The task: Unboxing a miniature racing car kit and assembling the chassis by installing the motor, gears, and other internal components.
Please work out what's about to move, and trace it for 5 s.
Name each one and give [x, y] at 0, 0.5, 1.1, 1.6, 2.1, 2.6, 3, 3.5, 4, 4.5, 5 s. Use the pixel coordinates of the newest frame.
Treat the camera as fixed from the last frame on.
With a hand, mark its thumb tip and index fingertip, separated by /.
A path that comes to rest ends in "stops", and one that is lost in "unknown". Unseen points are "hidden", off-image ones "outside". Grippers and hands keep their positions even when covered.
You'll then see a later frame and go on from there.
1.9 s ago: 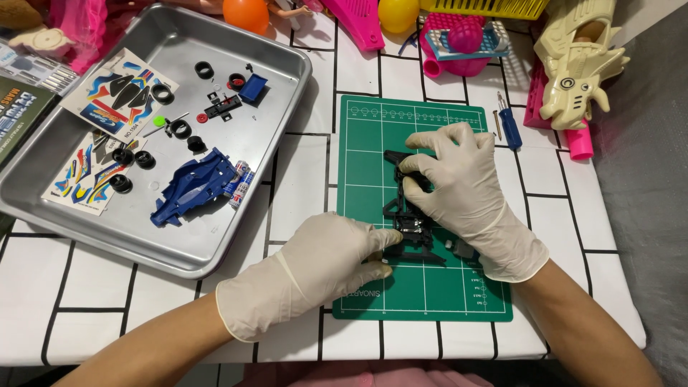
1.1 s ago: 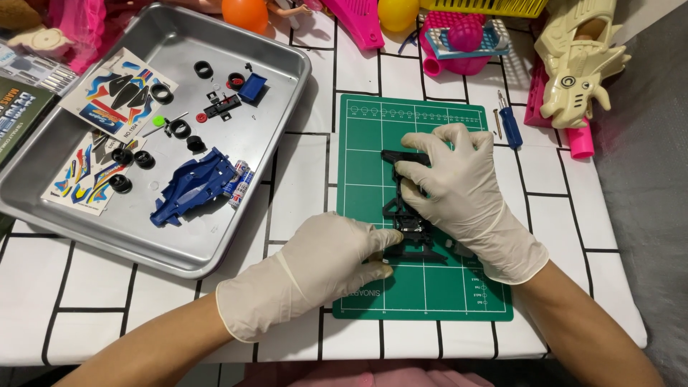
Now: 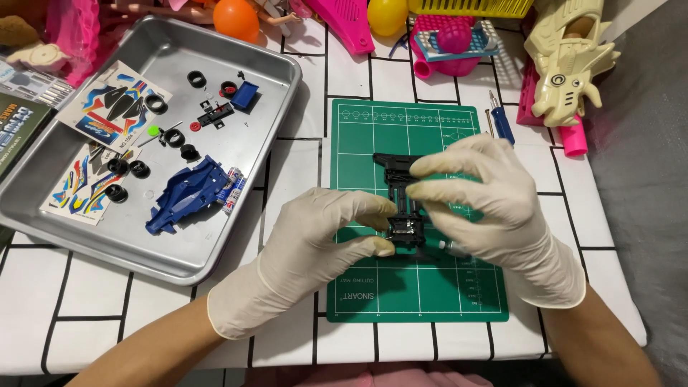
left hand: [396, 253]/[391, 213] [397, 256]/[393, 211] [396, 250]/[395, 215] [389, 237]/[386, 186] [391, 238]/[392, 191] [385, 277]/[388, 192] [389, 274]/[389, 193] stops
right hand: [422, 187]/[413, 193] [397, 238]/[396, 230] [401, 222]/[404, 227] [396, 228]/[393, 221] [404, 217]/[404, 218] [404, 223]/[400, 223] [403, 219]/[401, 221] [396, 210]/[404, 213] [399, 218]/[400, 214] stops

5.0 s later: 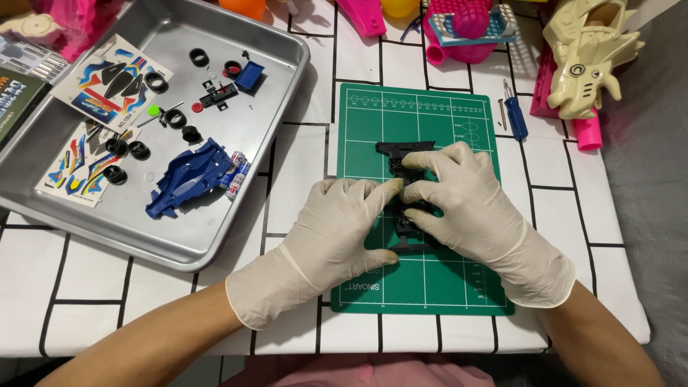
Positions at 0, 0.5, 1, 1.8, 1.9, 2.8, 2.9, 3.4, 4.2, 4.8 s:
left hand: [395, 264]/[395, 182] [395, 264]/[396, 183] [394, 263]/[397, 184] [396, 264]/[395, 183] [396, 264]/[396, 183] [397, 262]/[397, 180] [396, 262]/[398, 180] [391, 260]/[396, 182] [392, 261]/[396, 182] [404, 218]/[412, 161]
right hand: [406, 210]/[408, 201] [406, 209]/[409, 197] [408, 208]/[406, 195] [405, 206]/[414, 201] [406, 206]/[413, 202] [459, 195]/[424, 182] [460, 190]/[426, 174] [420, 167]/[409, 148] [428, 158]/[410, 145] [471, 221]/[458, 201]

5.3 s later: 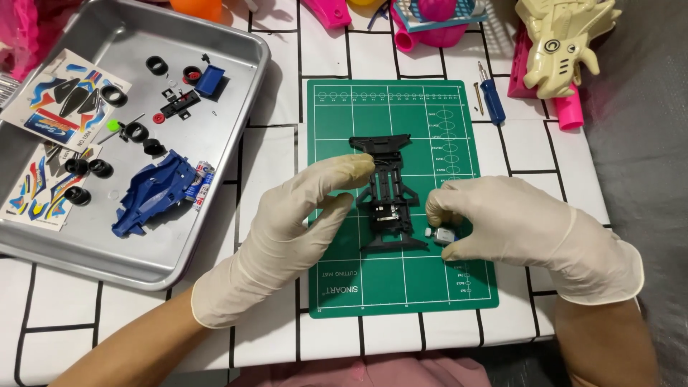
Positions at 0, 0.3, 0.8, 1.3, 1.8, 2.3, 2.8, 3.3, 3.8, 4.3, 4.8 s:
small silver motor with blue end cap: [444, 235] [446, 226] [401, 225] [388, 227] [388, 224] [390, 221] [390, 219] [390, 219] [386, 218] [394, 224] [393, 210]
left hand: [346, 197]/[355, 174] [350, 205]/[361, 187] [384, 260]/[375, 200] [382, 238]/[377, 210] [379, 241]/[367, 209] [376, 230]/[371, 212] [375, 230]/[375, 212] [374, 228]/[373, 214] [370, 224]/[369, 206] [375, 230]/[377, 222] [361, 209]/[378, 190]
right hand: [449, 257]/[444, 229] [448, 234]/[435, 225] [415, 227]/[391, 196] [402, 229]/[376, 177] [391, 235]/[382, 203] [387, 237]/[383, 206] [386, 236]/[385, 203] [386, 236]/[385, 203] [395, 227]/[384, 194] [401, 211]/[385, 215] [405, 213]/[392, 193]

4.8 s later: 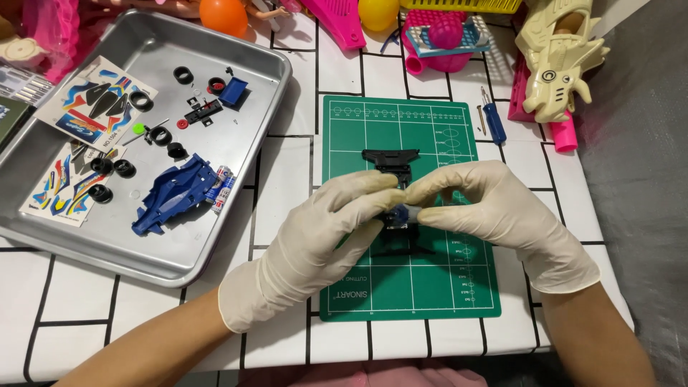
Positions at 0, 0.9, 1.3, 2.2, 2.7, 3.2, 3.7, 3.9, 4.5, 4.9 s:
small silver motor with blue end cap: [406, 215] [399, 217] [396, 219] stops
left hand: [377, 213]/[396, 194] [386, 265]/[388, 204] [383, 231]/[386, 205] [392, 215]/[388, 209] stops
right hand: [416, 220]/[404, 200] [401, 225]/[397, 212] [400, 226]/[398, 217] [396, 217]/[402, 217] [394, 218]/[403, 220] [396, 217]/[400, 224] stops

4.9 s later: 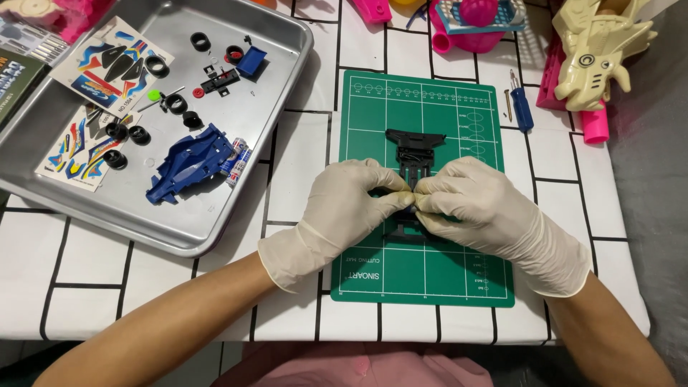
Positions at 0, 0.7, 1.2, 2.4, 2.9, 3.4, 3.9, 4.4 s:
small silver motor with blue end cap: [414, 207] [414, 202] [414, 203] [466, 227] [459, 246] [457, 245] [456, 246] [455, 217]
left hand: [412, 202]/[406, 190] [412, 201]/[407, 188] [409, 198]/[406, 184] [406, 256]/[409, 179] [403, 254]/[410, 179] [404, 253]/[409, 181] [403, 253]/[410, 181] [408, 257]/[412, 179]
right hand: [421, 206]/[422, 210] [419, 200]/[414, 196] [420, 198]/[414, 193] [479, 230]/[430, 193] [464, 248]/[413, 201] [461, 246]/[415, 206] [462, 248]/[414, 208] [457, 222]/[438, 193]

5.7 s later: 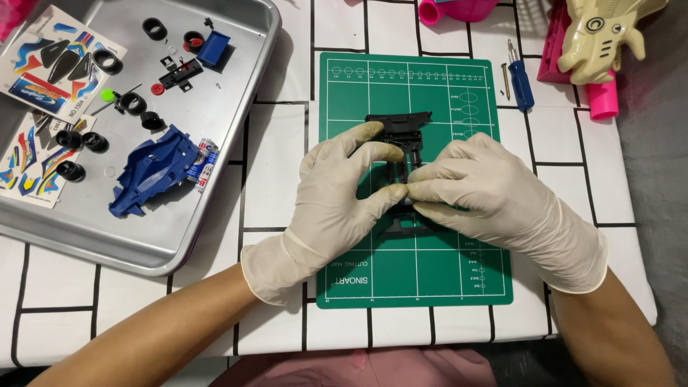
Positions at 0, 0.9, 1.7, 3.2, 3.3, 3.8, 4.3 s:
left hand: [407, 189]/[398, 160] [407, 191]/[397, 153] [402, 188]/[392, 146] [398, 190]/[383, 138] [394, 189]/[385, 136] [399, 188]/[394, 148] [399, 215]/[395, 183]
right hand: [410, 199]/[405, 194] [408, 200]/[411, 198] [407, 191]/[407, 181] [407, 192]/[411, 193] [409, 191]/[411, 192] [436, 163]/[435, 147] [409, 150]/[408, 110]

